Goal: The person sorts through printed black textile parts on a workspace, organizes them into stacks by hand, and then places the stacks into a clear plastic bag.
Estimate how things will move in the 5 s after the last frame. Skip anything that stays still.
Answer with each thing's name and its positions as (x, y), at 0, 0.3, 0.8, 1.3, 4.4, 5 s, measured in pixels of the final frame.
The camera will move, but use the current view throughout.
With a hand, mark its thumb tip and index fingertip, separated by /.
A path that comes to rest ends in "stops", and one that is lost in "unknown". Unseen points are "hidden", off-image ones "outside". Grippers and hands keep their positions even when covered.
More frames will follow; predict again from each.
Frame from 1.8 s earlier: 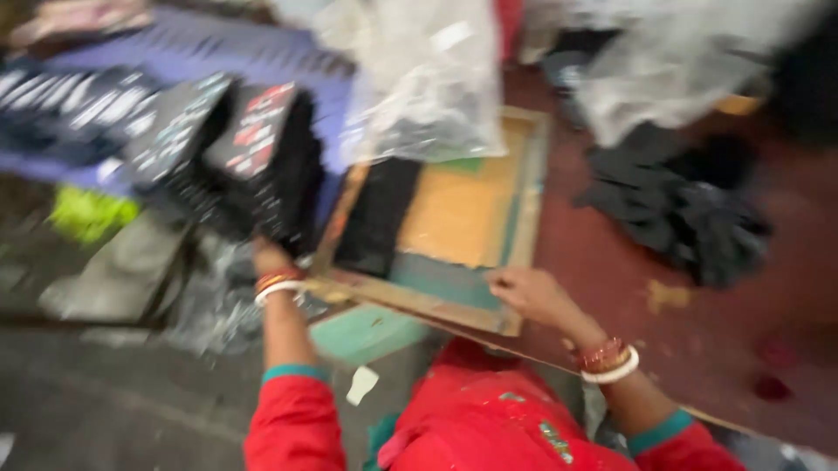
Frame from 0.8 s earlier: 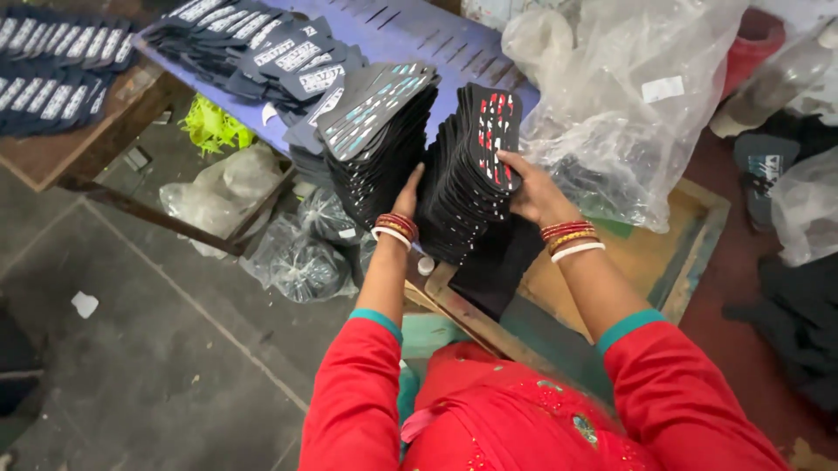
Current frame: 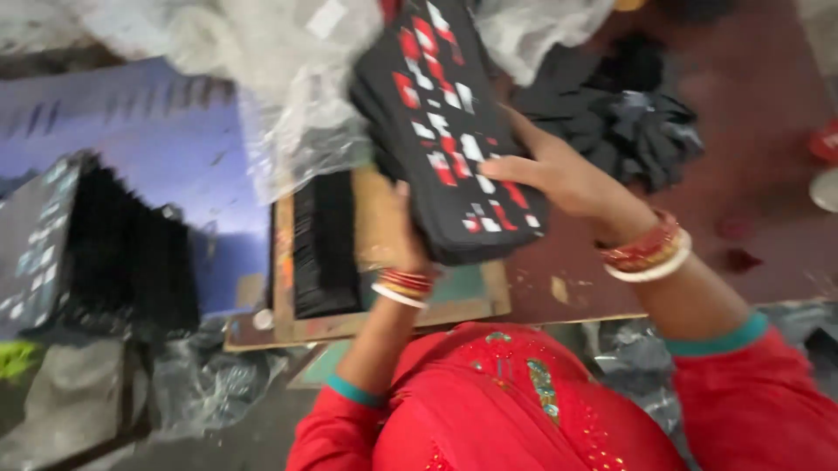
stack of black pieces with red and white print: (445, 131) (574, 179) (597, 198) (620, 170) stops
single black piece with red and white print: (448, 124) (582, 168) (614, 174) (650, 147) stops
left hand: (403, 189)/(402, 165) (532, 211)/(540, 197) (548, 227)/(527, 219) (545, 221)/(539, 208) (526, 317)/(525, 306) (561, 274)/(550, 276)
right hand: (488, 164)/(479, 108) (602, 201)/(607, 167) (632, 197)/(620, 175) (678, 114)/(666, 114) outside (728, 130)/(716, 136)

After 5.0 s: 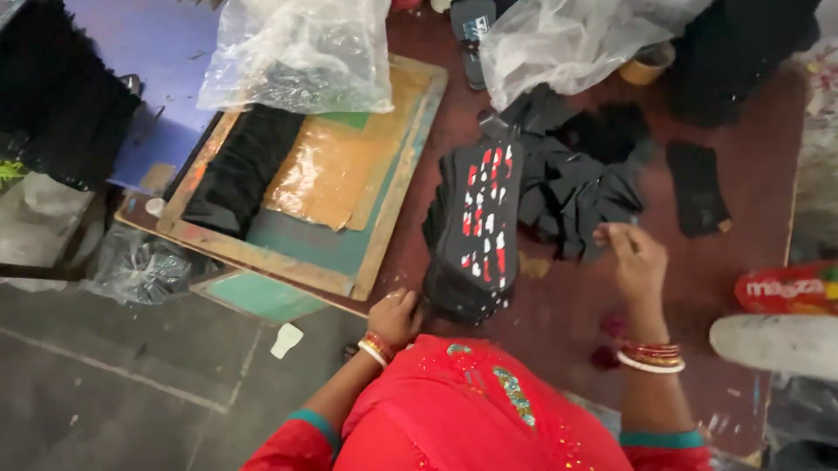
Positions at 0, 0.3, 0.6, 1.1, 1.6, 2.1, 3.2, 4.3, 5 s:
single black piece with red and white print: (484, 213) (484, 213) (457, 215) (533, 287) (548, 304) (536, 304) (549, 305) (612, 296) (595, 285)
black piece with handwriting and tan tag: (698, 188) (698, 188) (698, 188) (698, 188) (698, 188) (750, 171) (558, 294) (618, 294) (597, 283)
left hand: (424, 305)/(414, 303) (406, 315)/(407, 308) (363, 326)/(369, 320) (499, 381)/(524, 358) (527, 301)/(530, 280) (516, 300)/(520, 284) (518, 288)/(526, 290) (559, 293)/(585, 279) (541, 280)/(548, 267)
right hand: (612, 226)/(603, 227) (487, 262)/(494, 249) (452, 279)/(457, 264) (607, 353)/(614, 342) (686, 246)/(701, 240) (729, 200)/(750, 195) (604, 261)/(604, 240) (627, 306)/(643, 276) (634, 291)/(640, 284)

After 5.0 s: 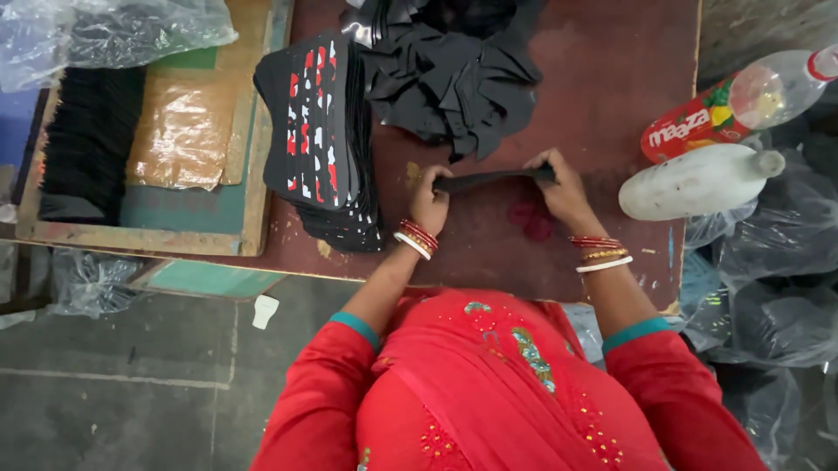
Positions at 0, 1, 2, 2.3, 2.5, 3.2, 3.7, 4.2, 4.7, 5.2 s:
single black piece with red and white print: (494, 179) (488, 174) (495, 169) (498, 168) (506, 171) (469, 164) (286, 116) (267, 130) stops
black piece with handwriting and tan tag: (494, 177) (488, 168) (495, 165) (498, 164) (506, 167) (463, 172) (461, 152) (381, 171) (469, 161) (348, 204)
left hand: (445, 189)/(446, 175) (440, 189)/(432, 182) (448, 174)/(446, 163) (445, 185)/(439, 165) (439, 190)/(449, 172) (436, 180)/(489, 170) (292, 144)/(259, 93) (365, 208)/(375, 180) (234, 250)/(231, 236) (259, 344)/(250, 321)
right hand: (537, 176)/(539, 167) (536, 188)/(562, 155) (540, 171)/(540, 156) (549, 166)/(546, 142) (558, 157)/(555, 128) (454, 227)/(469, 203) (487, 163)/(493, 173) (430, 202)/(427, 194) (501, 176)/(502, 156) (380, 142)/(382, 135)

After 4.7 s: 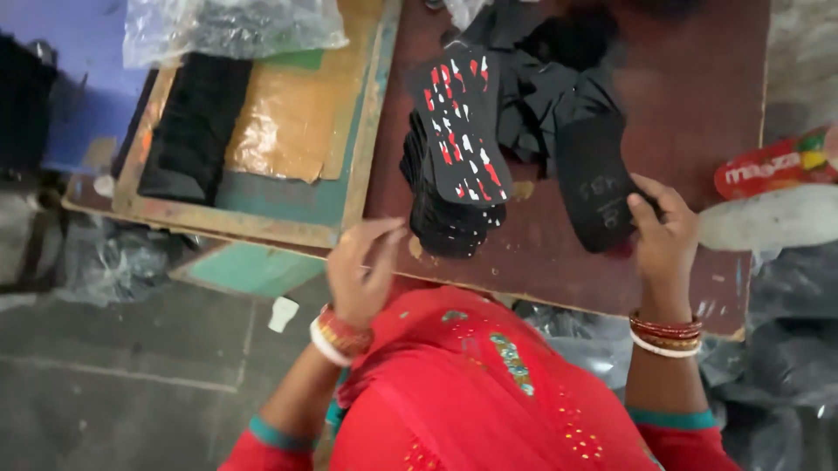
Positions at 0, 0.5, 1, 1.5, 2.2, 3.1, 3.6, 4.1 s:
black piece with handwriting and tan tag: (594, 181) (614, 207) stops
left hand: (390, 236)/(392, 222) (350, 336)/(342, 312) outside outside outside unknown
right hand: (629, 197)/(632, 179) (569, 150)/(570, 144) (373, 290)/(369, 286) (304, 410)/(296, 420) outside outside outside outside

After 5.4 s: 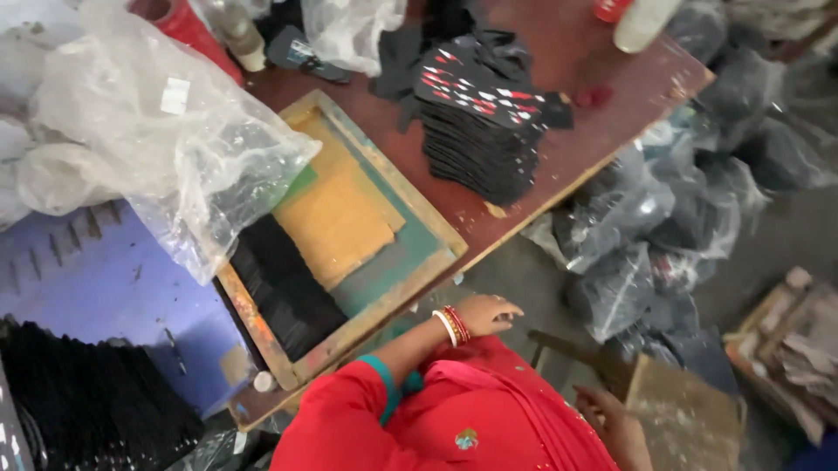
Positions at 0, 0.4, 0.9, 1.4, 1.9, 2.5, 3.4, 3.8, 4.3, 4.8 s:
clear plastic bag with white label: (177, 144) (177, 144) (177, 144) (238, 143) (384, 152) (376, 247) (408, 268) (396, 255) (401, 257) (384, 244)
left hand: (508, 327)/(519, 315) (460, 283)/(461, 270) (299, 211)/(289, 199) (289, 203)/(274, 186) (403, 280)/(375, 261) (348, 337)/(331, 319) (343, 358)/(322, 338) (325, 335)/(315, 317) (309, 294)/(302, 290) (414, 297)/(396, 299)
right hand: (583, 408)/(579, 388) (547, 312)/(539, 300) (528, 245)/(517, 238) (479, 248)/(462, 243) (429, 206)/(409, 199) (446, 204)/(437, 200) (477, 171)/(464, 185) (460, 173)/(453, 150) (443, 272)/(433, 280) (375, 209)/(370, 205)

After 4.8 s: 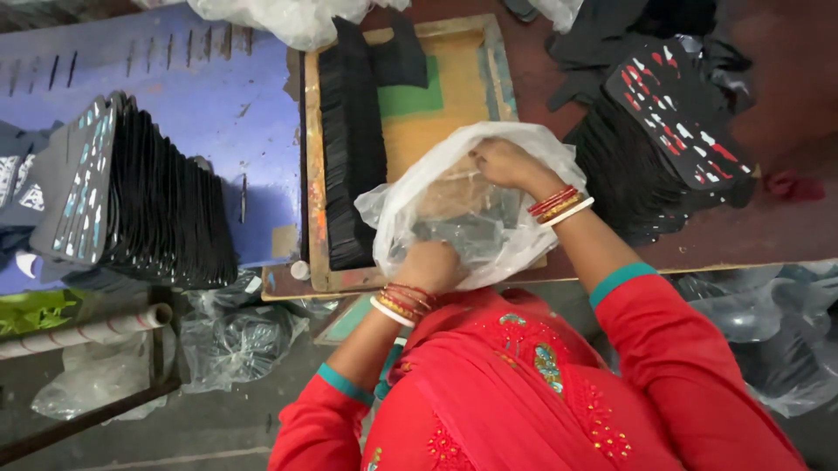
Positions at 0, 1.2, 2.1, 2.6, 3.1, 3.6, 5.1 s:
stack of black pieces with red and white print: (661, 137) (655, 152) (767, 127) (632, 125) (467, 193) (486, 165) (462, 188)
smaller stack of black pieces with red and white print: hidden hidden hidden (653, 167) (653, 167) (653, 167) (616, 173)
single black piece with red and white print: (677, 118) (678, 129) (798, 131) (648, 130) (461, 210) (477, 181) (429, 200)
clear plastic bag with white label: (469, 203) (468, 197) (468, 197) (476, 190) (487, 194) (485, 180) (449, 193)
left hand: (466, 267)/(448, 259) (631, 132)/(623, 147) (742, 171)/(663, 96) (440, 220)/(421, 200) (419, 224)/(384, 189) (425, 224)/(392, 191) (644, 172)/(601, 177)
right hand: (478, 163)/(474, 157) (679, 134)/(684, 141) (733, 181)/(712, 135) (610, 170)/(615, 117) (481, 219)/(504, 154) (489, 189)/(516, 117) (653, 163)/(638, 171)

